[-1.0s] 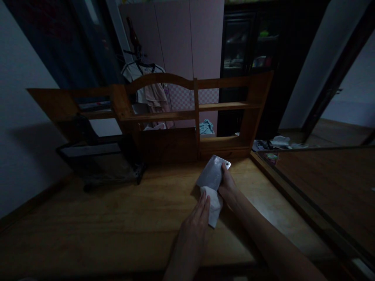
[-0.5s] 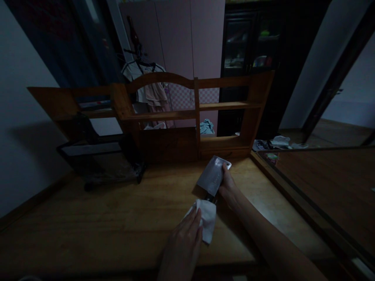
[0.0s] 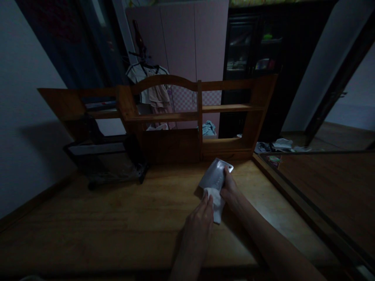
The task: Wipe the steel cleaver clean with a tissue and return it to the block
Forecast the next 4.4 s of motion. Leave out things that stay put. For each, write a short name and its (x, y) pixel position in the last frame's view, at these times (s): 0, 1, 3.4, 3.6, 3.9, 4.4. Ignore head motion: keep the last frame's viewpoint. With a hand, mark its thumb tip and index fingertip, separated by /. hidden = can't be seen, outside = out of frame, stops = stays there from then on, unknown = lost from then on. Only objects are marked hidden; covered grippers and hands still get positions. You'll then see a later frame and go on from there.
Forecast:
steel cleaver with black handle: (214, 178) (214, 180) hidden (223, 179) (231, 180) (232, 183)
white tissue: (214, 203) (207, 220) (212, 220) (217, 212) (220, 210) (216, 247)
left hand: (209, 213)/(215, 197) (198, 232)/(205, 214) (206, 225)/(205, 210) (211, 219)/(211, 204) (215, 217)/(218, 202) (193, 266)/(212, 241)

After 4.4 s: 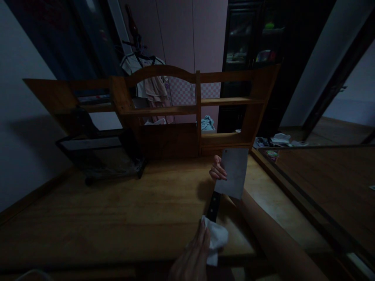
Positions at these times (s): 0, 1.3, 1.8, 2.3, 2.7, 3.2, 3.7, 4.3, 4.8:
steel cleaver with black handle: (231, 176) (230, 176) (217, 169) (209, 167) (209, 168) (209, 171) (208, 174) (208, 173) (215, 168)
white tissue: (214, 238) (213, 232) (217, 202) (213, 200) (209, 192) (209, 193) (207, 207) (198, 220) (201, 223)
left hand: (193, 256)/(211, 232) (192, 249)/(213, 224) (200, 219)/(216, 195) (198, 218)/(212, 193) (206, 206)/(212, 187) (206, 206)/(211, 192) (198, 220)/(206, 208) (187, 237)/(198, 223) (192, 236)/(201, 225)
right hand: (221, 156)/(220, 161) (219, 158)/(219, 161) (223, 154)/(215, 157) (216, 156)/(211, 157) (214, 158)/(210, 159) (214, 161)/(211, 162) (215, 161)/(211, 162) (212, 162)/(211, 163) (225, 156)/(218, 157)

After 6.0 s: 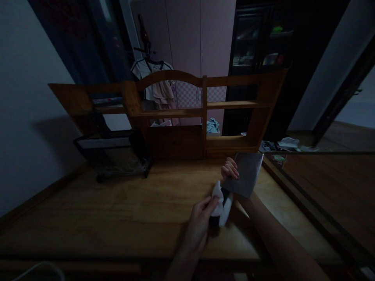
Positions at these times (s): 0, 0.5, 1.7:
steel cleaver with black handle: (243, 176) (255, 172) (251, 172)
white tissue: (221, 204) (212, 215) (212, 200)
left hand: (218, 198)/(222, 196) (208, 210)/(207, 208) (225, 215)/(205, 195)
right hand: (230, 162)/(238, 168) (246, 156)/(248, 165) (249, 165)/(247, 172)

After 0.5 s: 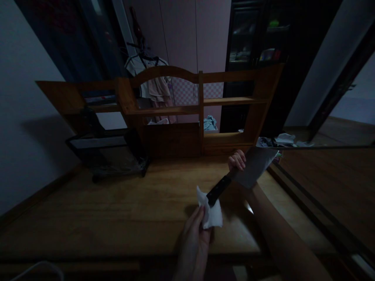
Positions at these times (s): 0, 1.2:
white tissue: (210, 212) (210, 197)
left hand: (206, 207)/(205, 205) (223, 212)/(203, 192)
right hand: (243, 152)/(245, 162) (246, 161)/(244, 169)

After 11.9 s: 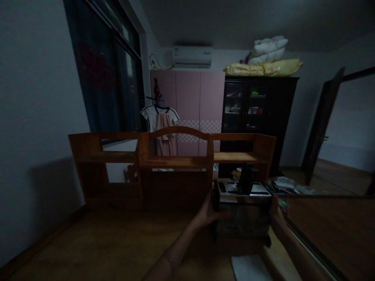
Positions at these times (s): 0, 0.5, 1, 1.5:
black and steel knife block: (243, 212) (226, 203) (148, 204) (121, 211)
left hand: (228, 217)/(217, 187) (206, 207)/(200, 178) (125, 206)/(131, 187) (99, 211)/(106, 199)
right hand: (275, 196)/(266, 191) (260, 183)/(250, 184) (182, 185)/(180, 179) (150, 191)/(154, 184)

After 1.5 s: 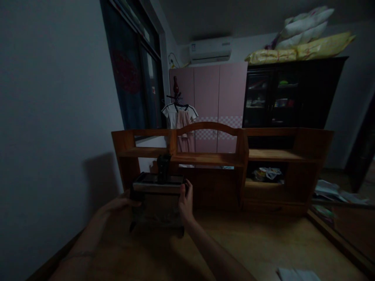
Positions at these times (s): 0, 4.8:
left hand: (142, 201)/(145, 190) outside
right hand: (184, 185)/(186, 179) outside

